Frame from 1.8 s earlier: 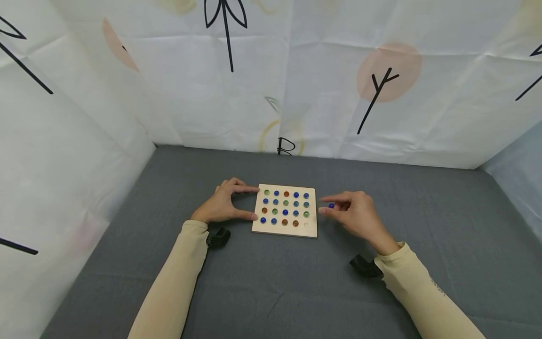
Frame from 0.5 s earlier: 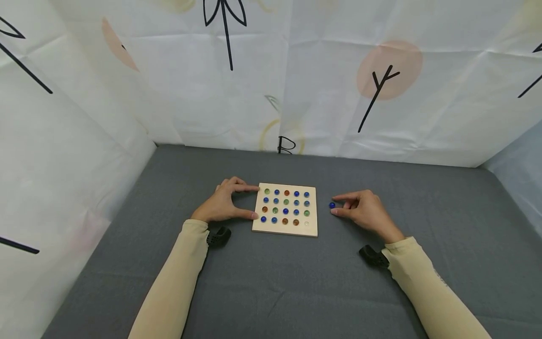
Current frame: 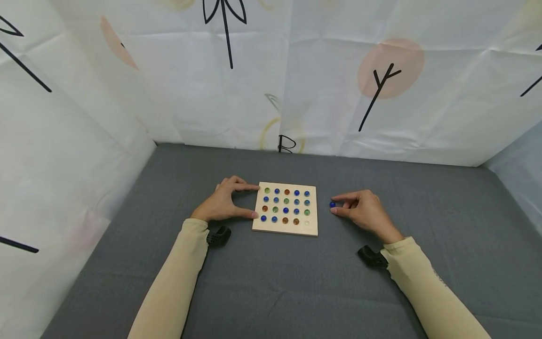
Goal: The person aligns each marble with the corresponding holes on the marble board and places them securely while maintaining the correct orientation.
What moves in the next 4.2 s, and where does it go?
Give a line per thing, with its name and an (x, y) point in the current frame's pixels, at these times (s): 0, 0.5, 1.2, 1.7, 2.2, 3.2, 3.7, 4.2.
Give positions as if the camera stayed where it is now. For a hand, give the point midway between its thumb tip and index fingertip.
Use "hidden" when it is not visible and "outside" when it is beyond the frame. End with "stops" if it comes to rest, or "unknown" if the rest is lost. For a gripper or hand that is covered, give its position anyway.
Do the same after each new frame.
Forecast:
blue glass marble: (333, 204) (332, 204) (324, 209) (312, 221) (310, 222) stops
right hand: (333, 205) (333, 206) (323, 213) (312, 224) (309, 226) (306, 226) (306, 225) (327, 207)

